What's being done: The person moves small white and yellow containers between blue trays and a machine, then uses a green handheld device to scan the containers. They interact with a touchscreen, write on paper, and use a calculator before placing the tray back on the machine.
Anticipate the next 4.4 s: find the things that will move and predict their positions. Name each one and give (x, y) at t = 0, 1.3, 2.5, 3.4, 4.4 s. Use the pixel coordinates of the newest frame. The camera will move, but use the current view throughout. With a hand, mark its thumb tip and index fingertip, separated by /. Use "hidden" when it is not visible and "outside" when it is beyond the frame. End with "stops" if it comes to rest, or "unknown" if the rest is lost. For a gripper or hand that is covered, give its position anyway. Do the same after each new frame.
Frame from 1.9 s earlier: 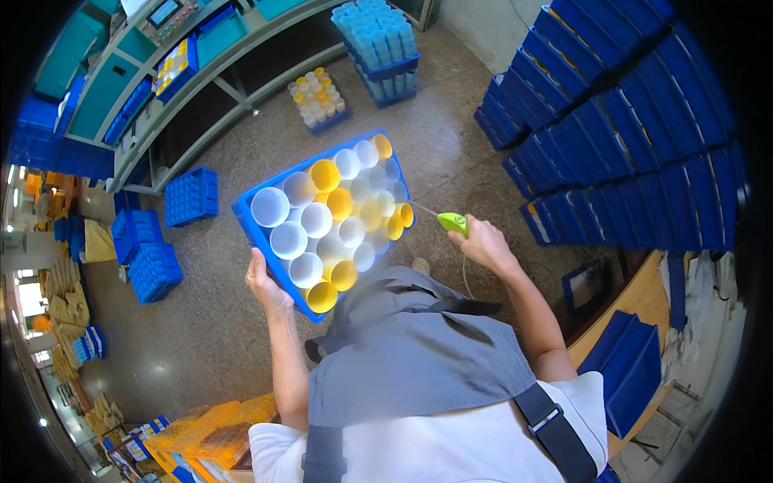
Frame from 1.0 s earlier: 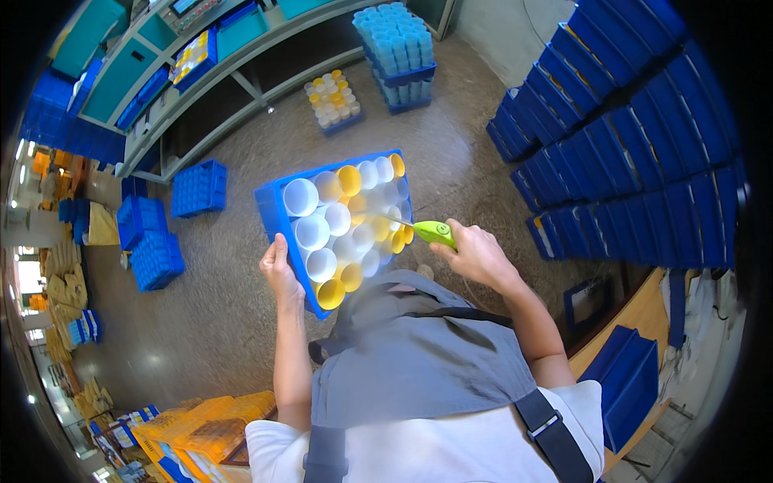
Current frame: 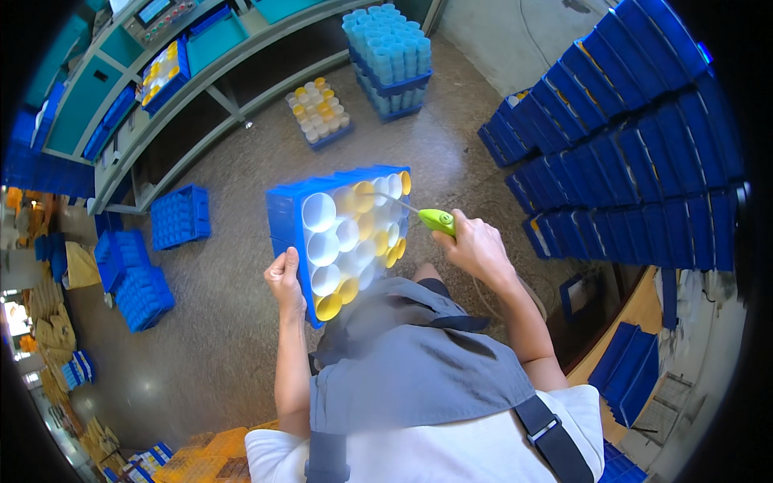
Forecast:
blue tray of white and yellow cups: (344, 237) (312, 241) (292, 191) (342, 80) outside
green air blow gun: (437, 221) (381, 220) (433, 202) (457, 72) (446, 52)
left hand: (291, 248)/(301, 268) (276, 242)/(281, 265) (223, 216)/(238, 208) (270, 98)/(283, 100) (271, 22)/(280, 21)
right hand: (440, 234)/(456, 228) (383, 235)/(402, 223) (429, 210)/(446, 208) (462, 79)/(470, 79) (443, 53)/(453, 57)

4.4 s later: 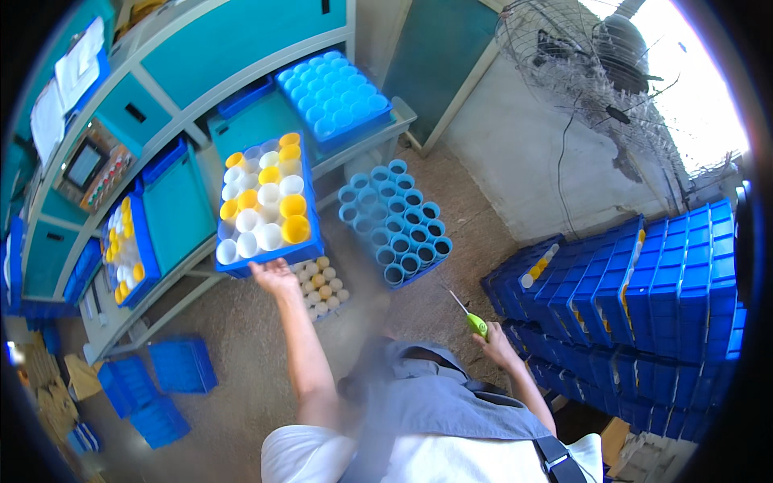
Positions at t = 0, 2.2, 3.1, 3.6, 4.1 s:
blue tray of white and yellow cups: (266, 203) (242, 135) stops
left hand: (245, 263)/(257, 251) (216, 405)/(221, 406) (128, 282)/(126, 284) stops
right hand: (474, 336)/(483, 328) (43, 353)/(31, 346) (96, 178)/(93, 172) (100, 180)/(96, 177) (85, 178)/(83, 176)

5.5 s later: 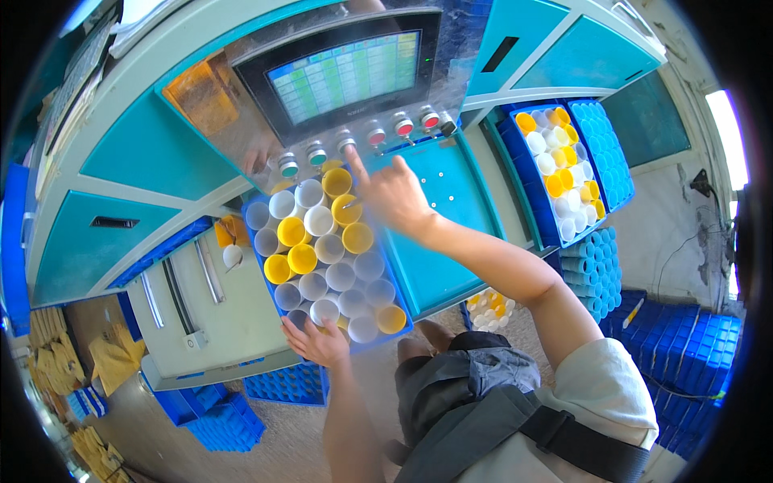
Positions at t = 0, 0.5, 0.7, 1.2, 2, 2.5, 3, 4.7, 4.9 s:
black pen with white tip: (368, 197) (441, 164) (462, 123) (459, 118) (428, 170) (430, 123) (428, 129) (371, 145) (368, 140)
right hand: (371, 188)/(351, 147) (415, 152)/(415, 139) (443, 124)/(447, 101) (441, 116)/(446, 93) (414, 156)/(409, 142) (421, 119)/(415, 100) (418, 124)/(415, 108) (359, 144)/(354, 125) (357, 144)/(354, 123)

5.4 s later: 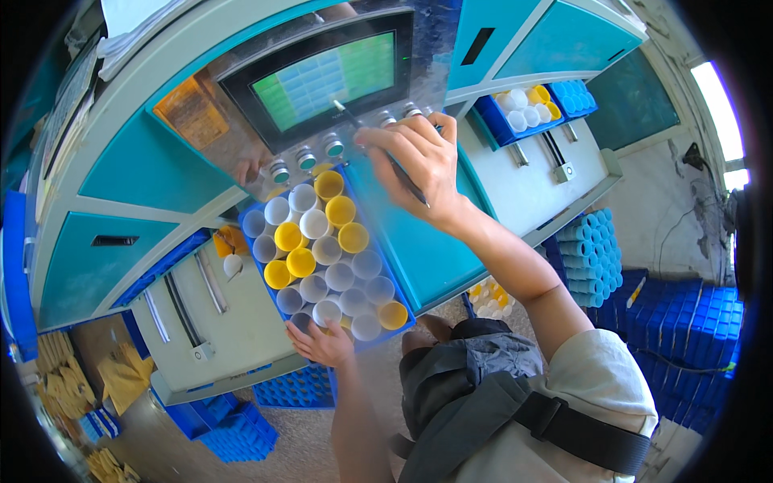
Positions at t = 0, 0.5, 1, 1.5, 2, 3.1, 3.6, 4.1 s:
black pen with white tip: (384, 153) (409, 147) (377, 143) (403, 148) (384, 166) hidden hidden hidden
left hand: (325, 318)/(313, 323) (324, 318)/(312, 323) (326, 318)/(312, 322) (324, 318)/(312, 323) (325, 319)/(312, 323) (317, 319)/(307, 325) (324, 315)/(310, 318) (359, 340)/(347, 338)
right hand: (371, 149)/(366, 137) (396, 139)/(392, 124) (360, 140)/(356, 122) (388, 143)/(385, 128) (367, 162)/(363, 144) (385, 304)/(381, 294) unknown

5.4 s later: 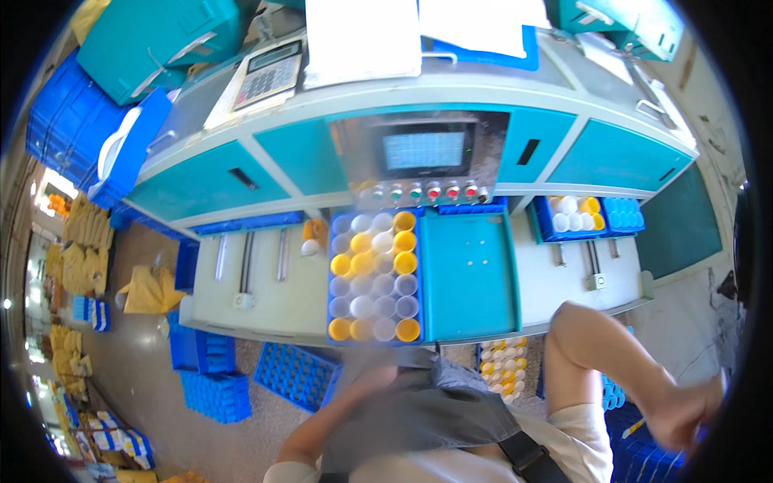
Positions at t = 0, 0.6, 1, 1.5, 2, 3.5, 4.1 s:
black pen with white tip: hidden (442, 319) (483, 339) (493, 348) (505, 356) (437, 454) outside
small white paper slip: hidden (389, 329) (422, 349) (430, 369) (442, 376) (375, 442) outside
left hand: (403, 376)/(404, 374) (364, 281)/(391, 270) (394, 294)/(440, 281) (400, 320)/(446, 304) (408, 333)/(455, 313) (349, 401)/(410, 394) (463, 457)/(494, 457)
right hand: (684, 440)/(686, 434) (458, 341)/(422, 312) (434, 331)/(446, 328) (438, 340)/(451, 340) (452, 347)/(466, 348) (399, 429)/(410, 438) outside/(474, 480)

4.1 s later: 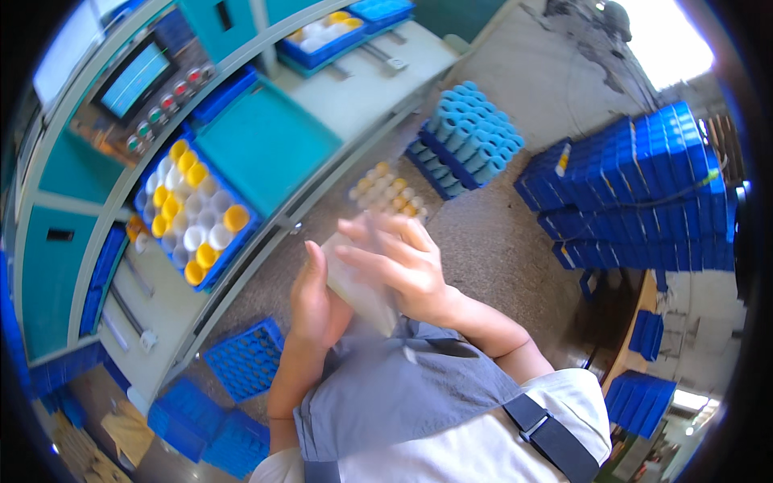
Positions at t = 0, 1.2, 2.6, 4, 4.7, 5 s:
black pen with white tip: (382, 260) (534, 133) (471, 81) (373, 228) (221, 143) (138, 100)
small white paper slip: (359, 287) (512, 126) (450, 83) hidden hidden (163, 80)
left hand: (303, 238)/(361, 221) (504, 97)/(501, 106) (444, 110)/(434, 115) outside (299, 230)/(306, 222) (265, 218)/(271, 212)
right hand: (356, 275)/(348, 254) (513, 120)/(513, 120) (464, 80)/(456, 76) (370, 243)/(358, 240) (252, 238)/(243, 242) (110, 139)/(104, 152)

